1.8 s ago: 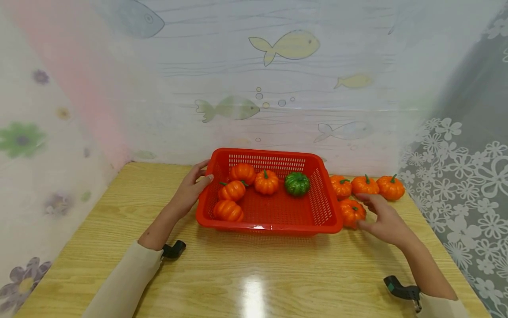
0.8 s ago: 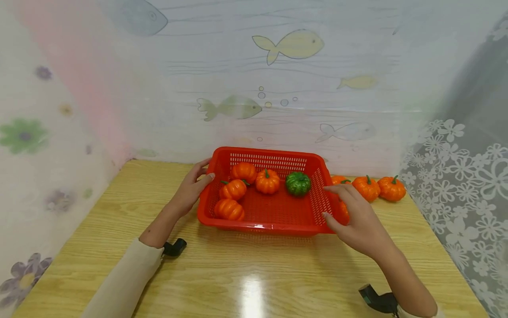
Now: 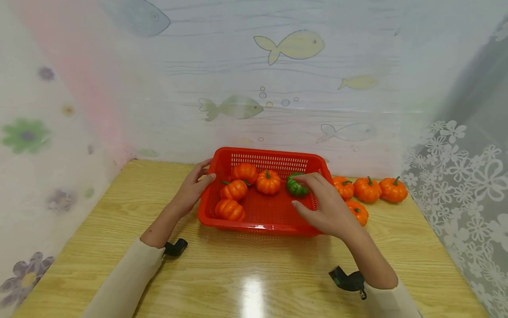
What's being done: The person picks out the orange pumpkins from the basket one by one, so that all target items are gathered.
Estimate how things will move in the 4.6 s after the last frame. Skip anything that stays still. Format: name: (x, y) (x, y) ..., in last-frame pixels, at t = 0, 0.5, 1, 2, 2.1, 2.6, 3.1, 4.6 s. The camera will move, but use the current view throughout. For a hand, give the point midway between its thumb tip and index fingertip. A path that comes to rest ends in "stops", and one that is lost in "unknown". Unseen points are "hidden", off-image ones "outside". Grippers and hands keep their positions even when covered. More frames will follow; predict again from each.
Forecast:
small orange pumpkin: (268, 183) (268, 183) (268, 183) (268, 182) (268, 182) (268, 180) (275, 174) (337, 195)
right hand: (291, 192) (286, 168) (273, 163) (265, 179) (265, 180) (265, 178) (271, 172) (334, 195)

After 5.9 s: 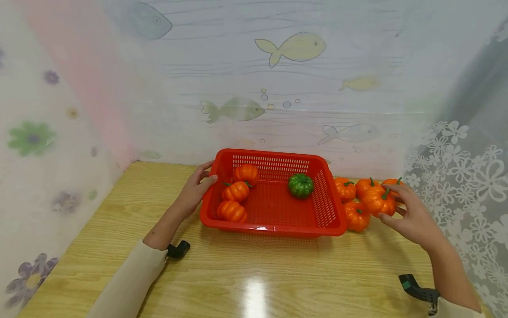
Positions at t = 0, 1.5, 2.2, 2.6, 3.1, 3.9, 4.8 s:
small orange pumpkin: (379, 201) (384, 217) stops
right hand: (377, 201) (382, 214) (382, 199) (357, 196) (316, 195) (263, 199) (235, 207)

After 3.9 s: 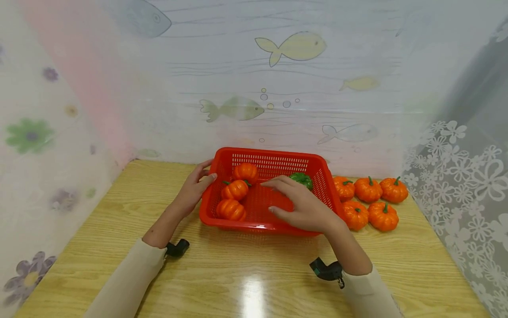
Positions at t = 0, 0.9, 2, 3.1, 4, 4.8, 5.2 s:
small orange pumpkin: (230, 210) (230, 210) (234, 209) (250, 202) (294, 200) (330, 200) (356, 198)
right hand: (263, 198) (235, 206) (229, 212) (250, 202) (291, 200) (332, 201) (358, 198)

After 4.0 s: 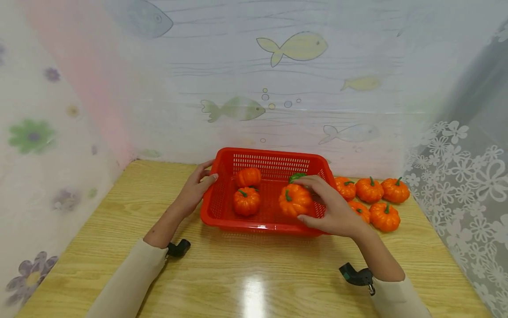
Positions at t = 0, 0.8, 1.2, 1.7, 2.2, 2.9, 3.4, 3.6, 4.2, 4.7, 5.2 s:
small orange pumpkin: (296, 201) (333, 201) (359, 199) (385, 193) (406, 196) (419, 206) (418, 213) (417, 215) stops
right hand: (293, 201) (334, 201) (360, 198) (385, 192) (407, 193) (417, 203) (418, 211) (417, 212) (416, 207) (410, 196) (378, 188)

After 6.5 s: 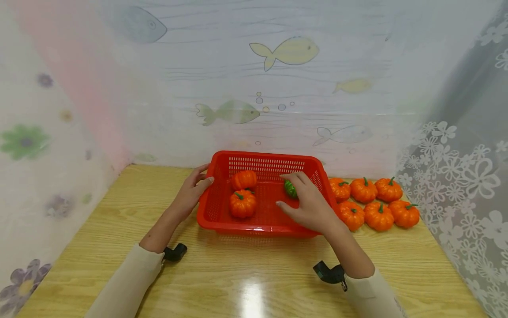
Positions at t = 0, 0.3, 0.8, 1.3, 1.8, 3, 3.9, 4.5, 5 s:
small orange pumpkin: (242, 204) (242, 204) (242, 204) (241, 204) (241, 206) (250, 208) (274, 204) (294, 202) (314, 206)
right hand: (276, 190) (260, 194) (247, 196) (238, 200) (238, 203) (248, 205) (272, 202) (293, 201) (312, 205)

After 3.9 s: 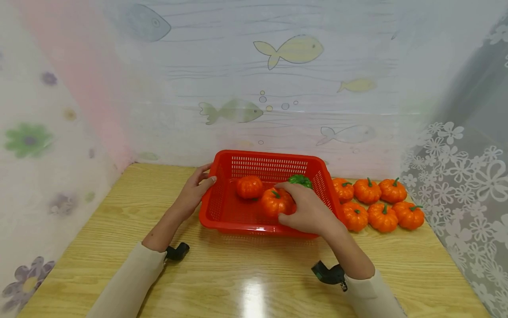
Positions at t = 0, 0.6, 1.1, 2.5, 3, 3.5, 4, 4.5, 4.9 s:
small orange pumpkin: (276, 203) (296, 201) (316, 206) (368, 224) (366, 238) (361, 242) stops
right hand: (275, 202) (296, 201) (315, 205) (367, 225) (367, 240) (364, 245) (362, 243) (346, 225) (328, 222)

